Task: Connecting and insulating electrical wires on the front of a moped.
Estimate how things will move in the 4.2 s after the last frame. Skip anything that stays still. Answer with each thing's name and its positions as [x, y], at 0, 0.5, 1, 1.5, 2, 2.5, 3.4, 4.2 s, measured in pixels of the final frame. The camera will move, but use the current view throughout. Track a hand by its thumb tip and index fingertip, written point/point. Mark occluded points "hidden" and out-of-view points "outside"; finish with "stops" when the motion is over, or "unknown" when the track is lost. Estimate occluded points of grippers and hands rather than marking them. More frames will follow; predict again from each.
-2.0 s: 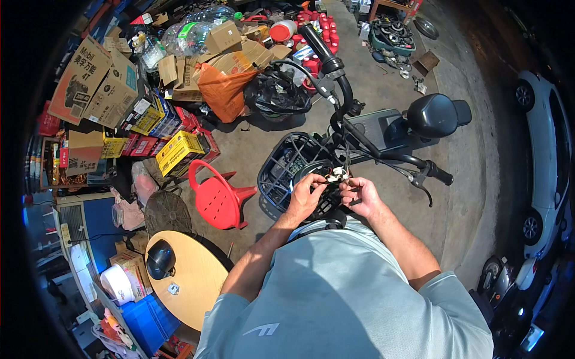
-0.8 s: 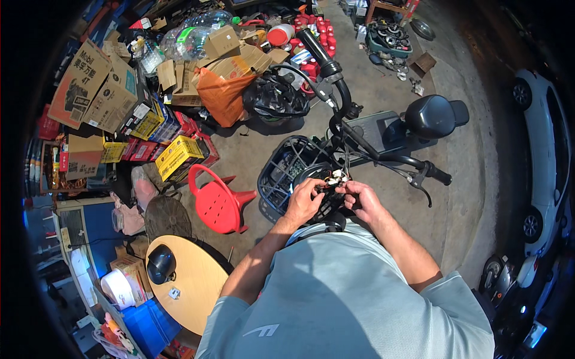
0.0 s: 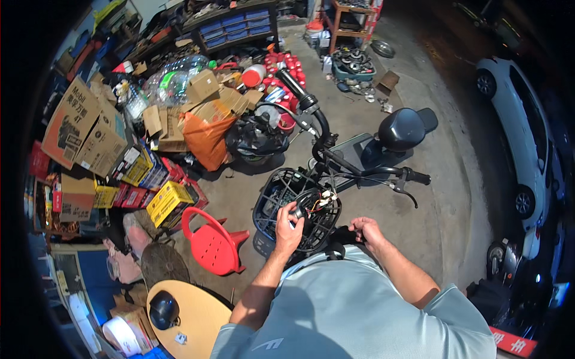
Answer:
left hand: [302, 220]/[295, 204] [306, 233]/[301, 221] [385, 237]/[384, 233] [448, 212]/[447, 211] [459, 155]/[458, 154] [440, 135]/[437, 135] [425, 100]/[423, 103] [407, 92]/[404, 91]
right hand: [356, 224]/[353, 222] [376, 248]/[374, 246] [417, 247]/[414, 247] [447, 231]/[445, 229] [469, 222]/[466, 222] [480, 163]/[479, 162] [438, 89]/[439, 90] [376, 93]/[377, 94]

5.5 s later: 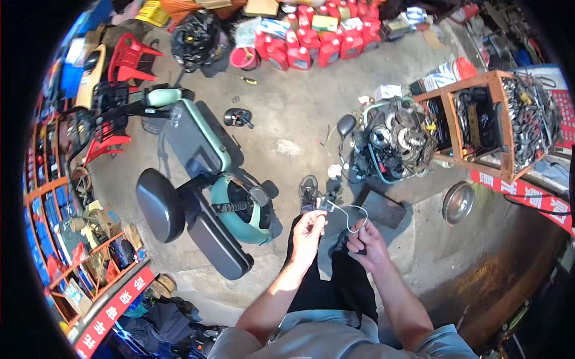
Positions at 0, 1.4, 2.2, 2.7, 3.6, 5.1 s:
short white wire: [352, 214] [404, 304] [465, 233] [496, 232] [495, 234] [487, 226]
left hand: [323, 218]/[325, 214] [413, 286]/[409, 288] [468, 221]/[462, 217] [495, 223]/[493, 226] [495, 227]/[489, 224] [487, 217]/[482, 214]
right hand: [363, 226]/[361, 229] [417, 278]/[413, 276] unknown

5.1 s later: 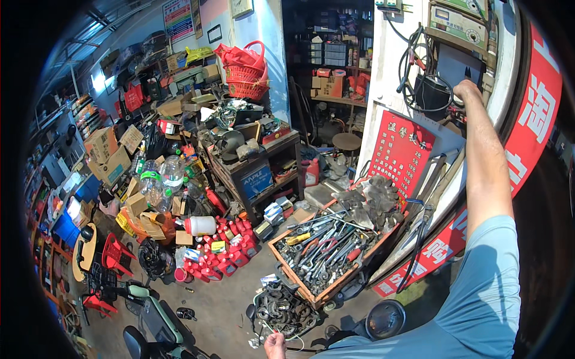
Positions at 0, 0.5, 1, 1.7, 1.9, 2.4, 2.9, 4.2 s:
short white wire: [297, 339] [300, 337] [271, 352] outside outside outside outside outside
large black-handled scissors: [467, 79] [421, 154] [329, 258] outside outside outside outside outside
left hand: [281, 334]/[283, 334] [287, 332]/[287, 333] [253, 345]/[255, 345] outside outside outside outside outside
right hand: [458, 93]/[464, 91] [450, 87]/[451, 92] [323, 277]/[329, 277] outside outside outside outside outside

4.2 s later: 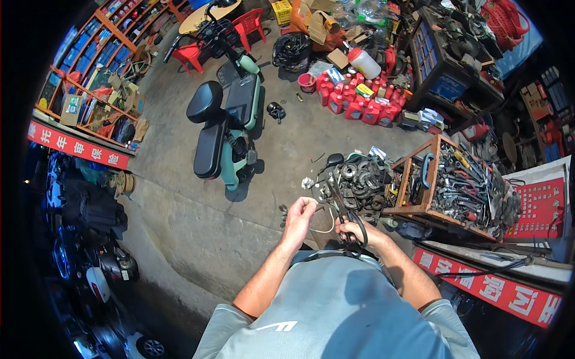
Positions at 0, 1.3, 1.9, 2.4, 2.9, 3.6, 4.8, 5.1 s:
short white wire: [329, 229] [362, 223] [382, 226] [383, 224] [389, 224] [388, 221] [393, 224] [372, 223]
large black-handled scissors: [344, 214] [531, 262] hidden hidden hidden hidden hidden hidden
left hand: [314, 203]/[316, 206] [361, 201]/[359, 203] [379, 203]/[379, 206] [379, 203]/[379, 204] [387, 202]/[385, 204] [386, 201]/[384, 203] [387, 202]/[385, 203] [359, 209]/[358, 211]
right hand: [342, 228]/[338, 228] [527, 258]/[520, 264] unknown

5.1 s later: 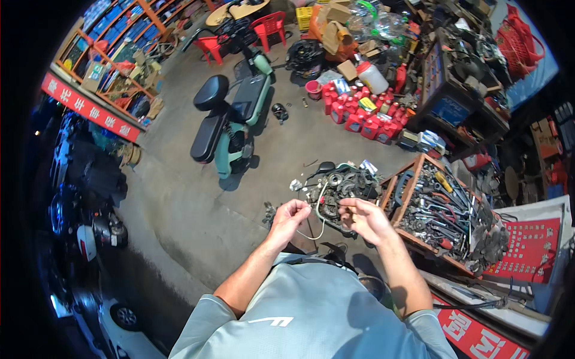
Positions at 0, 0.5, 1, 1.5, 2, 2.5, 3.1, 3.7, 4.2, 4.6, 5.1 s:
short white wire: [321, 224] [241, 259] hidden hidden hidden hidden [149, 88] hidden hidden hidden [200, 30]
left hand: [309, 208]/[309, 210] [242, 221]/[245, 221] [171, 201]/[173, 203] [153, 194]/[152, 195] [138, 160]/[136, 160] [132, 116]/[136, 111] [150, 84]/[154, 83] [177, 50]/[177, 48] [197, 34]/[198, 33] [202, 28]/[204, 28] [203, 28]/[205, 27]
right hand: [358, 202]/[344, 203] [242, 218]/[233, 208] [170, 198]/[172, 194] [153, 188]/[153, 186] [134, 152]/[135, 150] [141, 118]/[144, 116] [153, 85]/[156, 83] [177, 48]/[179, 48] [197, 35]/[200, 35] [203, 30]/[204, 32] [205, 29]/[206, 31]

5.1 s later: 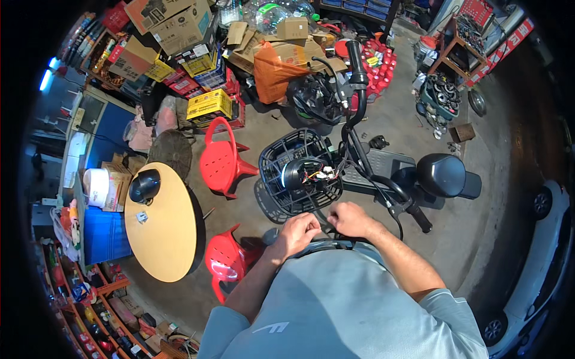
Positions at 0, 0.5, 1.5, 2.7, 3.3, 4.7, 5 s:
short white wire: [327, 235] [323, 222] [333, 215] [329, 211] [323, 213] [339, 210] [341, 209]
left hand: [318, 231]/[316, 227] [318, 202]/[315, 201] [308, 201]/[307, 203] [314, 186]/[314, 188] [327, 194]/[328, 196] [333, 180]/[337, 182] [336, 180]/[338, 181]
right hand: [332, 219]/[334, 217] [335, 216]/[336, 213] [344, 210]/[346, 209] [354, 193]/[349, 194] [330, 199]/[331, 202] [343, 199]/[346, 203] [346, 198]/[348, 202]

